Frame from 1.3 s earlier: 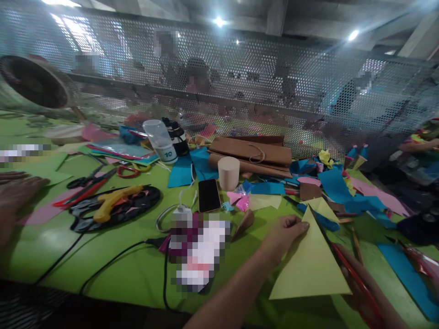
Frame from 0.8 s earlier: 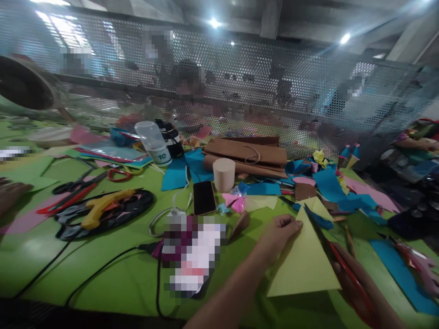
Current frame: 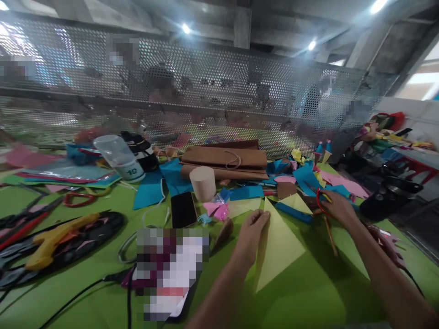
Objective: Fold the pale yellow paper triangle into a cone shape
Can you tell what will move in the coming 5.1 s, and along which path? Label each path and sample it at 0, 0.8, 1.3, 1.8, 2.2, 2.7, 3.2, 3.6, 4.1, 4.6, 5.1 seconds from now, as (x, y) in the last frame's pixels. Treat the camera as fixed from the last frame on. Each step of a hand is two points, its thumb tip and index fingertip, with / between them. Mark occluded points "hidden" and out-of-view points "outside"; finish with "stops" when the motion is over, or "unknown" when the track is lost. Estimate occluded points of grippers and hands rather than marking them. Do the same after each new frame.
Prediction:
pale yellow paper triangle: (278, 247) (278, 240) (292, 227) (282, 219) (282, 220) (283, 221) (285, 218) (291, 214) stops
left hand: (273, 211)/(268, 221) (273, 215)/(268, 224) (282, 225)/(278, 232) (272, 220)/(270, 226) (271, 221)/(271, 227) (272, 222)/(272, 228) (272, 219)/(274, 224) stops
right hand: (322, 200)/(321, 192) (288, 214)/(285, 214) (294, 210)/(295, 215) (296, 209)/(294, 208) (294, 211)/(295, 210) (294, 212)/(295, 210) (288, 219)/(292, 224) (291, 215)/(286, 214) (290, 217)/(285, 214) (285, 223)/(281, 223) (288, 218)/(285, 218)

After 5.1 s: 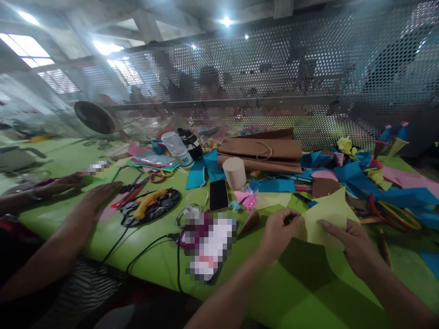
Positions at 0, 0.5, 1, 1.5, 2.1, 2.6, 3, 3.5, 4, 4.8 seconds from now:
left hand: (300, 219)/(303, 222) (301, 221)/(303, 222) (303, 222)/(306, 223) (302, 225)/(307, 213) (309, 224)/(306, 216) (293, 222)/(298, 219) (299, 224)/(304, 219) (310, 227)/(321, 219) (307, 228)/(310, 211) (309, 229)/(319, 225)
right hand: (321, 221)/(318, 220) (317, 225)/(313, 222) (313, 229)/(311, 222) (318, 225)/(315, 220) (316, 225)/(314, 221) (314, 226)/(313, 224) (309, 229)/(316, 233) (318, 220)/(320, 225) (313, 224)/(322, 234) (311, 226)/(322, 234)

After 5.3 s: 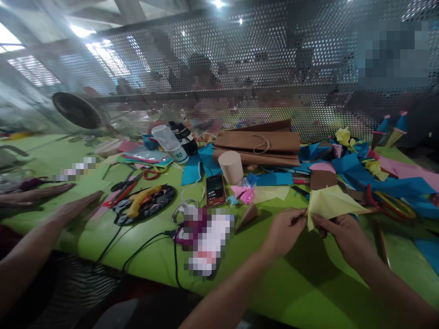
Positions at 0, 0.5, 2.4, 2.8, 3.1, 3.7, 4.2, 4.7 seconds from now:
pale yellow paper triangle: (329, 207) (336, 215) (325, 220) (325, 216) (325, 215) (323, 216) (329, 208) (331, 208)
left hand: (305, 219)/(314, 220) (301, 213)/(305, 201) (297, 214)/(302, 215) (299, 217)/(302, 205) (300, 219)/(307, 201) (295, 213)/(297, 211) (305, 219)/(309, 210) (304, 218)/(306, 217)
right hand: (311, 217)/(324, 233) (311, 228)/(314, 222) (310, 218)/(309, 215) unknown

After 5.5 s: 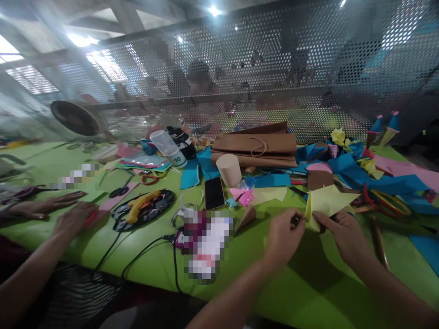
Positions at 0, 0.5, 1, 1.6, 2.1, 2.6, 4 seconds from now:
pale yellow paper triangle: (329, 204) (332, 211) (329, 211) (320, 216) (320, 213) (320, 212) (320, 221)
left hand: (302, 222)/(307, 224) (307, 229)/(307, 226) (300, 220)/(307, 218) (295, 217)/(297, 219) (294, 215)/(294, 219) (295, 214)/(298, 219) (295, 212)/(298, 217)
right hand: (311, 213)/(318, 223) (314, 213)/(316, 207) (311, 217)/(313, 212) (309, 215)/(306, 213) (305, 219)/(304, 214) (303, 220)/(305, 216) (306, 216)/(304, 215)

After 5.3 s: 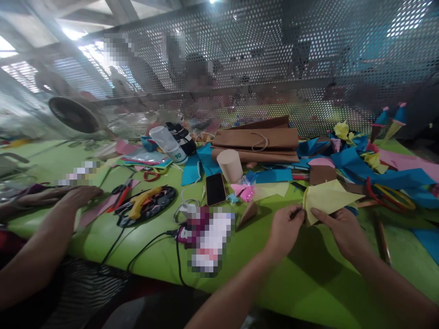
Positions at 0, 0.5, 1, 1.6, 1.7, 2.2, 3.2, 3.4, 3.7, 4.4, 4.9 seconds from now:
pale yellow paper triangle: (328, 199) (336, 206) (340, 205) (342, 205) (341, 205) (342, 204) (333, 208) (322, 199) (329, 208) (316, 211) (328, 247)
left hand: (304, 213)/(313, 213) (302, 217)/(311, 211) (304, 217)/(316, 208) (300, 219)/(315, 216) (299, 219)/(316, 213) (307, 221)/(319, 212) (291, 213)/(297, 211) (288, 209)/(293, 205) (293, 216)/(297, 213) (283, 198)/(283, 196) (304, 216)/(306, 216)
right hand: (309, 209)/(308, 202) (309, 213)/(311, 208) (313, 207)/(317, 204) (318, 206)/(317, 211) (315, 208)/(319, 216) (316, 208)/(317, 210) (339, 203)/(335, 203) (335, 206)/(334, 193) (339, 207)/(334, 196) (331, 219)/(323, 197) (320, 218)/(315, 207)

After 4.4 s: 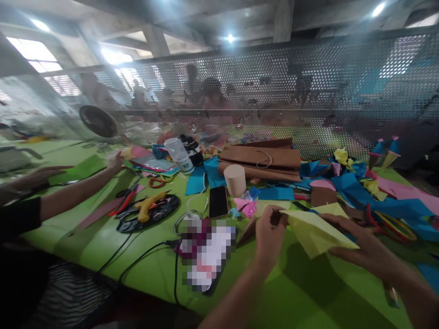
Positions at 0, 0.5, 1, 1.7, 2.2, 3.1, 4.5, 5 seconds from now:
pale yellow paper triangle: (318, 232) (330, 272) (325, 286) (321, 277) (324, 280) (329, 280) (313, 258) (320, 264)
left hand: (286, 216)/(286, 214) (305, 237)/(307, 237) (308, 241)/(310, 240) (310, 238)/(306, 240) (308, 233)/(313, 235) (309, 234)/(314, 237) (299, 226)/(303, 228) (301, 228)/(305, 230)
right hand: (333, 243)/(325, 219) (322, 240)/(317, 228) (313, 238)/(315, 235) (309, 239)/(314, 238) (317, 233)/(318, 239) (315, 233)/(317, 237) (310, 238)/(314, 244) (313, 235)/(312, 228)

